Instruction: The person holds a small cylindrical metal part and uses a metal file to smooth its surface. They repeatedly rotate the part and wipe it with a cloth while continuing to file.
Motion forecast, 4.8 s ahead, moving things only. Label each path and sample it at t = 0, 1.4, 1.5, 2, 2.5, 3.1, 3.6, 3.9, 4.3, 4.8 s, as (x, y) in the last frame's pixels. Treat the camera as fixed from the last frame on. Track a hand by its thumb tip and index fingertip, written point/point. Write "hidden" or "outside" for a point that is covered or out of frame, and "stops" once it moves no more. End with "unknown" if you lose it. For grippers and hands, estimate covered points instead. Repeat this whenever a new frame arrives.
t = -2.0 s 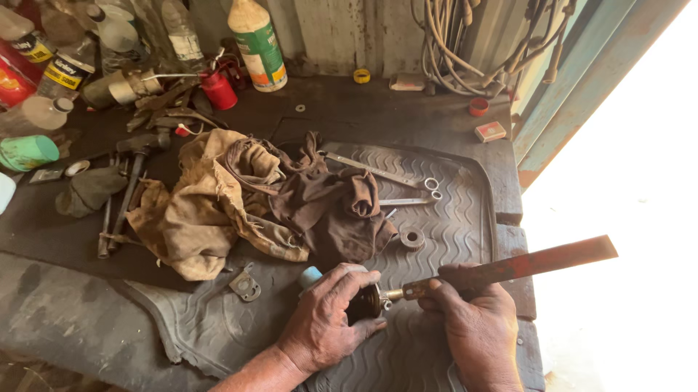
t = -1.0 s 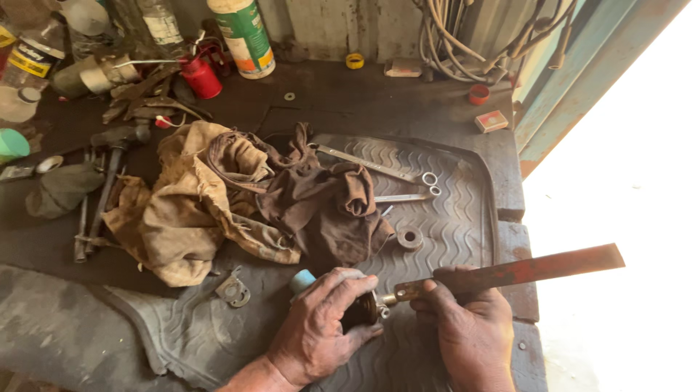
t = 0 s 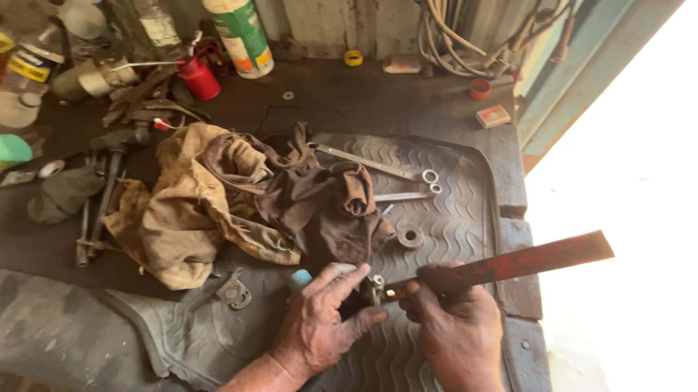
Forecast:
round metal part with brass stem: (368, 293) (374, 293) (372, 291) (373, 294) (373, 289) (389, 299) stops
flat red metal file blade: (499, 268) (530, 281) (523, 280) (507, 273) (512, 280) (549, 289) (532, 269) (530, 264) (523, 256) (538, 290)
left hand: (384, 317)/(362, 266) (383, 307)/(374, 260) (384, 306)/(377, 269) (384, 313)/(377, 272) (384, 302)/(373, 266) (405, 325)/(382, 274) (401, 327)/(382, 274) (405, 327)/(383, 274) stops
right hand: (422, 283)/(425, 273) (440, 287)/(448, 274) (436, 287)/(443, 273) (426, 281)/(429, 270) (428, 285)/(433, 275) (454, 285)/(457, 274) (444, 277)/(446, 271) (440, 275)/(437, 269) (450, 276)/(446, 273) (443, 291)/(445, 282)

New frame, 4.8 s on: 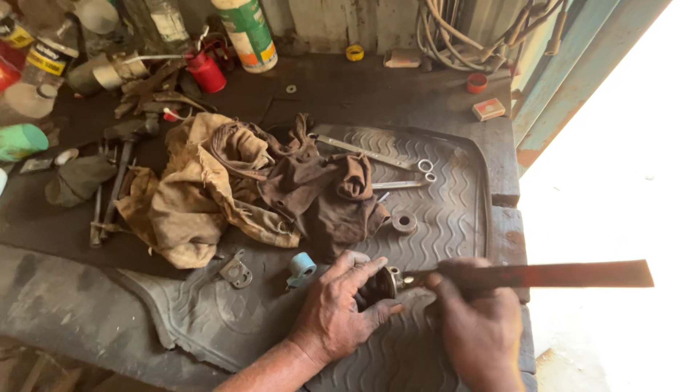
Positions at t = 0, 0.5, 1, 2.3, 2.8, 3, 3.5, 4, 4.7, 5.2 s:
flat red metal file blade: (528, 275) (546, 280) (536, 280) (530, 285) (533, 283) (534, 283) (520, 273) (531, 272) (511, 260) (520, 277)
left hand: (403, 308)/(380, 259) (397, 298)/(383, 259) (390, 292)/(382, 255) (393, 302)/(383, 266) (393, 301)/(384, 265) (393, 301)/(385, 264) (393, 305)/(385, 268) (392, 307)/(385, 265) (390, 302)/(385, 261) (391, 297)/(384, 257)
right hand: (437, 276)/(439, 268) (452, 275)/(458, 265) (450, 278)/(455, 271) (443, 285)/(443, 283) (443, 282)/(442, 279) (443, 279)/(441, 280) (437, 278)/(433, 282) (447, 269)/(444, 272) (432, 272)/(434, 266) (442, 278)/(445, 273)

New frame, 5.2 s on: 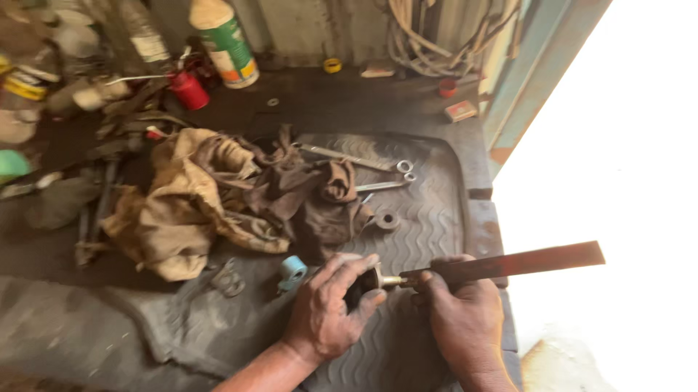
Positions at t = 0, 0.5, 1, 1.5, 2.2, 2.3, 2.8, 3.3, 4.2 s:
round metal part with brass stem: (375, 280) (382, 287) (374, 291) (379, 295) (383, 297) (384, 299) (385, 297) (383, 289) (388, 303)
flat red metal file blade: (502, 266) (431, 364) (430, 345) (423, 352) (414, 364) (444, 353) (454, 361) (477, 336) (443, 353)
left hand: (381, 294)/(371, 256) (389, 302)/(378, 265) (381, 310)/(374, 273) (385, 316)/(379, 277) (388, 317)/(377, 277) (386, 323)/(381, 279) (389, 322)/(385, 277) (396, 317)/(381, 268) (387, 323)/(382, 285)
right hand: (430, 273)/(432, 268) (405, 326)/(409, 300) (412, 319)/(408, 291) (414, 333)/(413, 303) (413, 337)/(403, 300) (427, 323)/(419, 298) (419, 333)/(414, 299) (435, 310)/(438, 290) (416, 325)/(414, 302)

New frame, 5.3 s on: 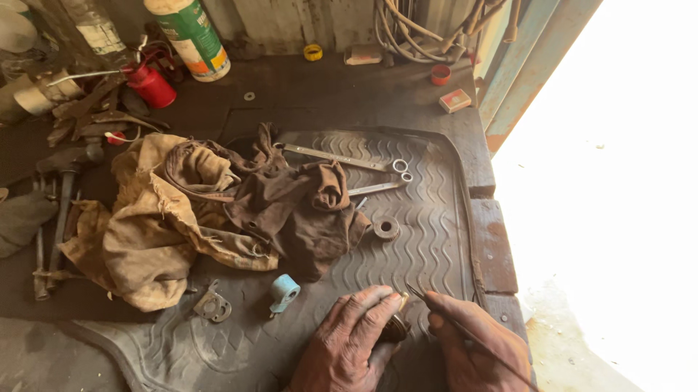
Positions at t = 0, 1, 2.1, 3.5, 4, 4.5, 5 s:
flat red metal file blade: (474, 341) (452, 369) (495, 348) (525, 343) (531, 335) (503, 340) (474, 345)
left hand: (392, 342)/(395, 296) (375, 343)/(382, 299) (375, 340)/(384, 297) (376, 335)/(392, 308) (376, 333)/(383, 310) (373, 336)/(381, 303) (387, 347)/(385, 309)
right hand: (437, 323)/(438, 299) (427, 344)/(422, 319) (437, 328)/(435, 304) (442, 308)/(441, 293) (441, 320)/(435, 303) (441, 328)/(435, 306) (435, 336)/(425, 311)

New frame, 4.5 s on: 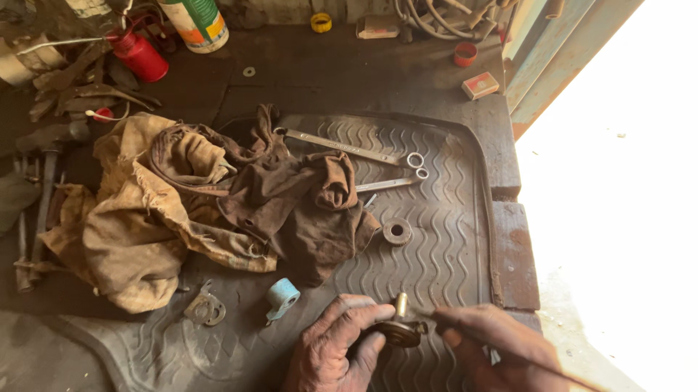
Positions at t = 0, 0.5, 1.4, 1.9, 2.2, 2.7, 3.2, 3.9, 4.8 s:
round metal part with brass stem: (400, 327) (401, 327) (400, 324) (407, 323) (401, 322) (400, 322) (398, 314) (389, 283) (404, 306)
flat red metal file blade: (515, 354) (483, 356) (492, 331) (490, 351) (490, 356) (482, 364) (482, 374) hidden (374, 299)
left hand: (376, 340)/(386, 309) (390, 351)/(389, 313) (392, 345)/(392, 316) (391, 345)/(394, 313) (392, 343)/(393, 313) (391, 343)/(392, 315) (390, 332)/(387, 309) (393, 299)/(382, 290) (171, 299)/(187, 296)
right hand: (448, 335)/(443, 312) (440, 342)/(432, 316) (439, 319)/(433, 296) (438, 334)/(428, 305) (437, 329)/(432, 304) (434, 329)/(431, 306) (460, 311)/(438, 278) (407, 316)/(421, 264) (422, 312)/(420, 294)

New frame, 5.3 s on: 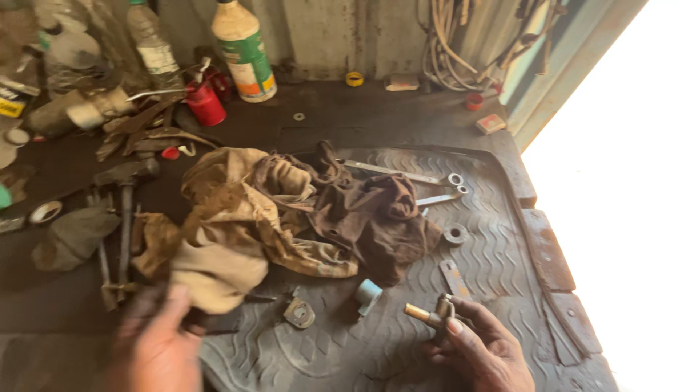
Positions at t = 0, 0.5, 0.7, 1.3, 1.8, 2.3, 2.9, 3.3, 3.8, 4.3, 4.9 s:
round metal part with brass stem: (436, 318) (466, 325) (470, 330) (444, 323) (433, 306) (431, 331) (420, 318) (425, 308) (440, 347) (508, 357) (498, 348)
tan frayed cloth: (242, 229) (305, 240) (309, 239) (297, 231) (290, 229) (293, 229) (289, 230) (287, 230) (289, 230) (280, 230) (289, 229)
left hand: (174, 293)/(174, 288) (355, 278)/(364, 272) (401, 293)/(407, 294) (435, 324)/(431, 300) (430, 276)/(413, 290) (434, 286)/(408, 302) (428, 270)/(410, 300) (423, 265)/(408, 285) (432, 273)/(418, 286) (357, 208)/(376, 227) (387, 223)/(384, 224)
right hand: (455, 318)/(446, 307) (502, 323)/(463, 307) (501, 331)/(462, 311) (466, 304)/(433, 310) (421, 331)/(443, 286) (453, 307)/(437, 286) (406, 319)/(436, 282) (403, 344)/(444, 275) (471, 328)/(440, 323) (547, 355)/(506, 360) (536, 345)/(492, 350)

